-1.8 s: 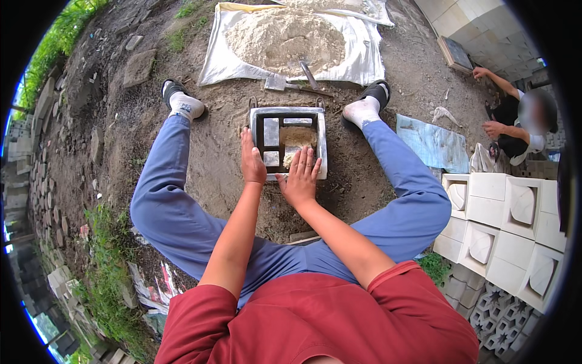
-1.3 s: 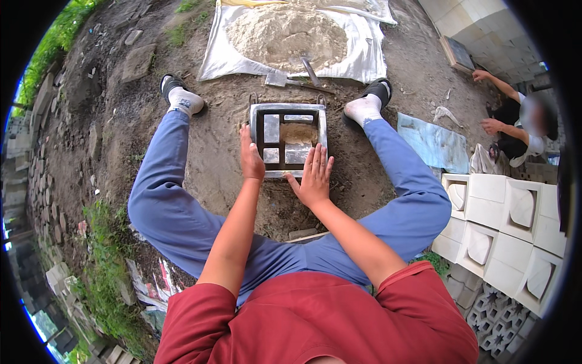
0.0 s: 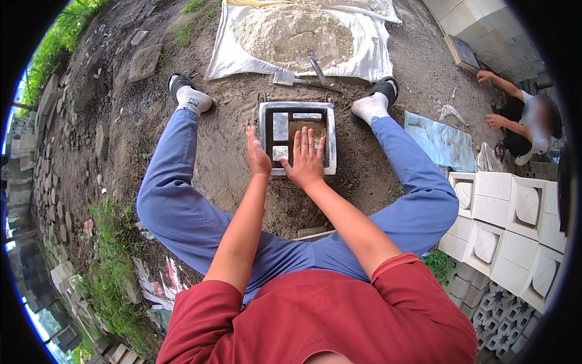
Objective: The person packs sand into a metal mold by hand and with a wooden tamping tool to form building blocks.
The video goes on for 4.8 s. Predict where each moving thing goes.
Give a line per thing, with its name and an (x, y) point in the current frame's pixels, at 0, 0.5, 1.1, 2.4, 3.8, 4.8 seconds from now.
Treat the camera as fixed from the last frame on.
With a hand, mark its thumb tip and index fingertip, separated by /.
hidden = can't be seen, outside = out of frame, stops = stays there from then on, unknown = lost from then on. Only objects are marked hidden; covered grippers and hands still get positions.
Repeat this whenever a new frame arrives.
left hand: (256, 139)/(253, 126) (239, 141)/(240, 131) (244, 138)/(243, 127) (278, 141)/(269, 124) (276, 137)/(264, 121) (310, 154)/(305, 133)
right hand: (281, 158)/(300, 130) (268, 143)/(280, 115) (277, 136)/(291, 108) (285, 148)/(286, 121) (287, 153)/(301, 128) (333, 109)/(339, 98)

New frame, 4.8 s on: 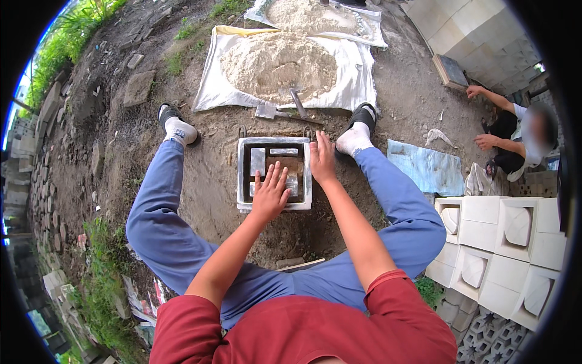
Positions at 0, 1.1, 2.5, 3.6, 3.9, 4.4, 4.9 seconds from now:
metal trowel with dark handle: (295, 95) (296, 82) (288, 67) stops
wooden-handled tamping tool with flat block head: (286, 115) (286, 115) (286, 115) (286, 115) (287, 114) (284, 98) (298, 107)
left hand: (288, 189)/(284, 167) (267, 141)/(259, 129) (269, 139)/(264, 139) (269, 137)/(262, 139) (269, 136)/(263, 138) (265, 132)/(261, 133) (263, 131)/(260, 133)
right hand: (311, 144)/(318, 132) (304, 92)/(308, 93) (295, 84)/(299, 77) (309, 127)/(311, 121) (309, 123)/(312, 119) (287, 98)/(296, 94) (297, 100)/(302, 91)

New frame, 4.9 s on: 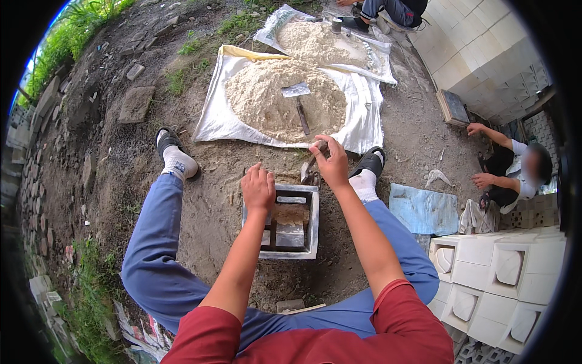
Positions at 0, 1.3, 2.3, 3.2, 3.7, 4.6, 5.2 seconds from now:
wooden-handled tamping tool with flat block head: (314, 158) (341, 224) (321, 214) (318, 204) (315, 207) (324, 217) (328, 206)
left hand: (270, 173)/(266, 174) (267, 217)/(259, 197) (257, 213)/(249, 198) (267, 215)/(260, 195) (267, 215)/(258, 195) (280, 205)/(286, 195) (278, 207)/(286, 196)
right hand: (311, 147)/(317, 138) (344, 204)/(341, 221) (317, 195)/(319, 215) (332, 179)/(328, 198) (316, 185)/(317, 204) (329, 197)/(323, 214) (330, 186)/(329, 205)

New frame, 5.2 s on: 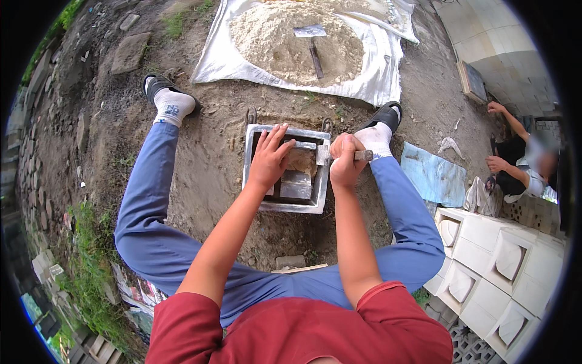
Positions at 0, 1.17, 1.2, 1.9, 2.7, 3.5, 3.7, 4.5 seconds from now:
wooden-handled tamping tool with flat block head: (343, 156) (336, 177) (337, 176) (304, 156) (299, 162) (301, 165) (298, 154) (301, 152)
left hand: (283, 154)/(294, 142) (276, 152)/(283, 141) (274, 154)/(281, 143) (257, 159)/(243, 140) (243, 156)/(242, 148) (245, 156)/(245, 150) (246, 155)/(245, 150) (264, 159)/(242, 150)
right hand: (346, 135)/(343, 156) (340, 159)/(339, 178) (340, 161)/(340, 178) (290, 152)/(292, 153) (300, 143)/(299, 163) (305, 141)/(304, 163) (297, 136)/(297, 156) (303, 126)/(301, 151)

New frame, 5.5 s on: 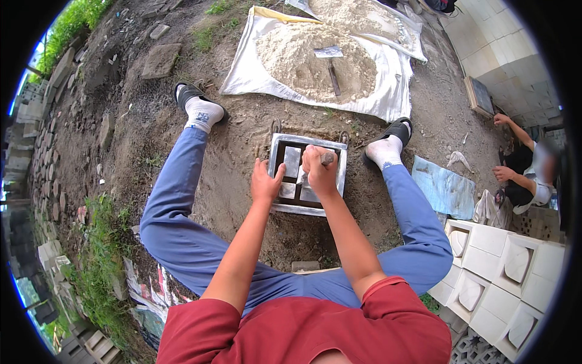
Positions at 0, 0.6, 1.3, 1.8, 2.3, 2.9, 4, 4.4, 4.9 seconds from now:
wooden-handled tamping tool with flat block head: (316, 166) (318, 163) (315, 151) (317, 153) (319, 146) (316, 144) (314, 160) stops
left hand: (284, 165)/(265, 160) (285, 164)/(267, 160) (282, 166)/(264, 162) (286, 167)/(268, 164) (286, 166)/(268, 162) (281, 168)/(263, 164) (284, 166)/(273, 167) stops
right hand: (308, 146)/(310, 168) (308, 148)/(310, 162) (305, 135)/(309, 153) (304, 138)/(309, 152) (308, 131)/(312, 146) (305, 126)/(310, 143) (304, 148)/(309, 164) (301, 152)/(306, 165) (304, 148)/(310, 167)

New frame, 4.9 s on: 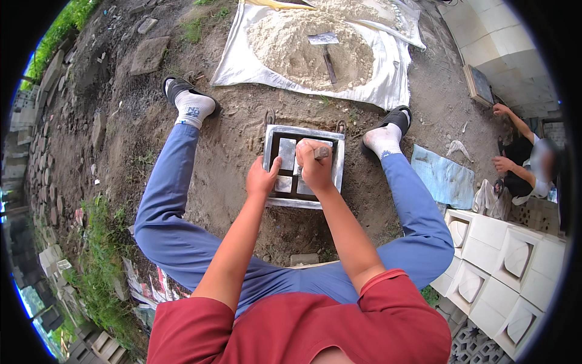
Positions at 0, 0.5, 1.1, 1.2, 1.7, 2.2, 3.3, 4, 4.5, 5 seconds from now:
wooden-handled tamping tool with flat block head: (312, 157) (312, 144) (306, 142) (307, 140) (320, 143) (327, 150) (333, 154) (327, 151) (327, 155) (328, 149)
right hand: (301, 143)/(307, 163) (298, 128)/(305, 144) (294, 130)/(301, 145) (293, 128)/(300, 143) (309, 126)/(316, 145) (318, 134)/(323, 154) (323, 135)/(329, 154) (320, 138)/(318, 153) (319, 142)/(321, 157) (320, 136)/(322, 153)

